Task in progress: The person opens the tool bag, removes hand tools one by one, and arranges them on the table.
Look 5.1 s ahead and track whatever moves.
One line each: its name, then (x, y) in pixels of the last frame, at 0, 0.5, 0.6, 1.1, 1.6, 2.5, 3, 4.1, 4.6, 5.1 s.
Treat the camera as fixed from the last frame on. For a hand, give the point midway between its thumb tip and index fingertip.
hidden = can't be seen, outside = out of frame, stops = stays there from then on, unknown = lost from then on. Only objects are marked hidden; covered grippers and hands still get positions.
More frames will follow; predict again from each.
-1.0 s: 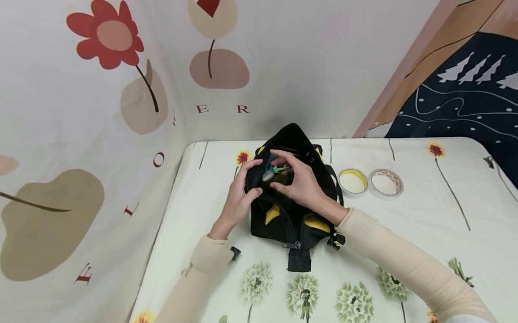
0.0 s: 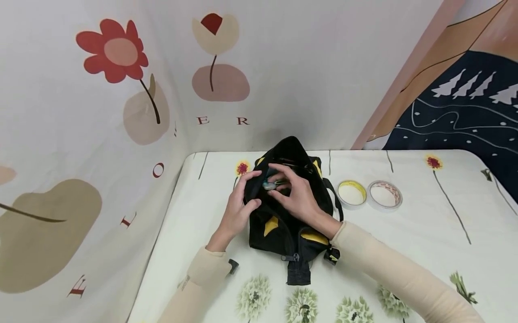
teal utility knife: (270, 185) (275, 180) (277, 179) (289, 173) (334, 169) (386, 181) (405, 189) (411, 198) (408, 201) (406, 202)
right hand: (262, 179) (270, 171) (272, 169) (301, 151) (351, 135) (400, 148) (419, 157) (412, 164) (405, 170) (403, 175)

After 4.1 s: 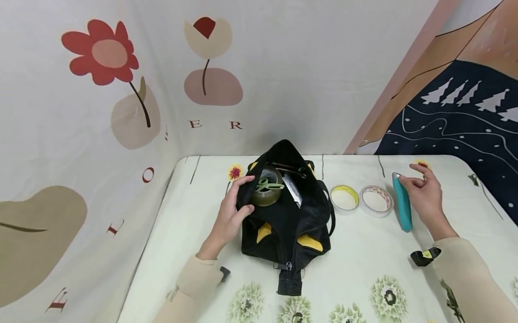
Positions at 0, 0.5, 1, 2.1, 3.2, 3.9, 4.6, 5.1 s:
right hand: (402, 169) (396, 174) (394, 179) (375, 164) (276, 175) (269, 182) stops

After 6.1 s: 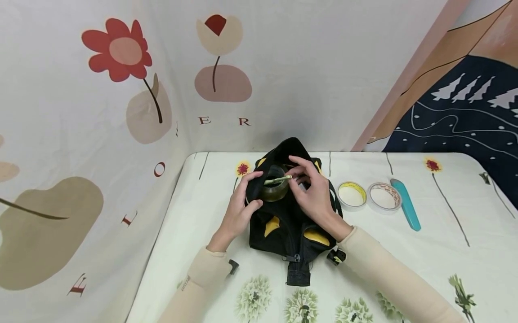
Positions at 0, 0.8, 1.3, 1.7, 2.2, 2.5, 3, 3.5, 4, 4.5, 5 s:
light green scissors: (278, 179) (304, 185) (337, 179) (370, 178) (402, 184) (417, 190) (429, 199) (427, 204) (423, 205) stops
right hand: (283, 167) (307, 155) (345, 142) (380, 142) (411, 149) (425, 157) (430, 168) (424, 175) (422, 179) (425, 181) (425, 175)

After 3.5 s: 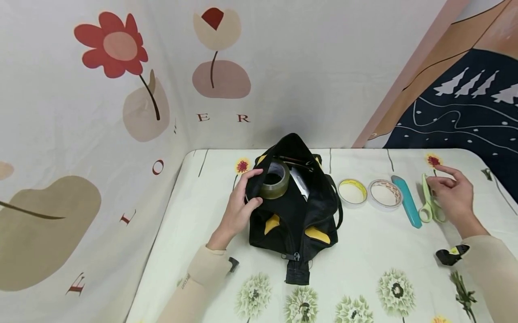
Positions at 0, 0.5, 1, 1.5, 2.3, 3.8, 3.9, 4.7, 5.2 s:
right hand: (426, 172) (423, 176) (426, 178) (427, 171) (358, 146) (270, 169) (270, 171) (270, 180) (270, 180)

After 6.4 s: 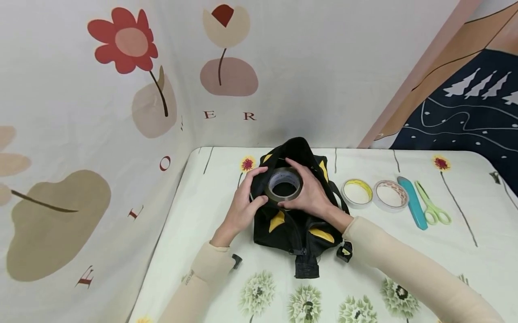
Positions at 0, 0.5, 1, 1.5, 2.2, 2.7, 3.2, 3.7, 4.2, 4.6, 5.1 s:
wide roll of clear packing tape: (283, 188) (293, 190) (300, 188) (318, 178) (386, 162) (435, 164) (459, 173) (466, 185) (459, 189) stops
right hand: (276, 182) (284, 184) (292, 182) (319, 173) (394, 157) (445, 157) (468, 166) (478, 176) (469, 181) (465, 183) (459, 171)

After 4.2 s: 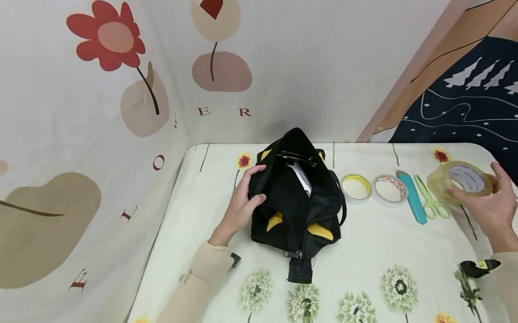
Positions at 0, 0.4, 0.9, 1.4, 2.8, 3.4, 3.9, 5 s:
slim white tool: (302, 178) (302, 178) (302, 178) (302, 178) (302, 178) (302, 178) (302, 178) (289, 187)
right hand: (469, 175) (466, 177) (460, 165) (399, 152) (277, 167) (278, 173) (281, 173) (275, 175)

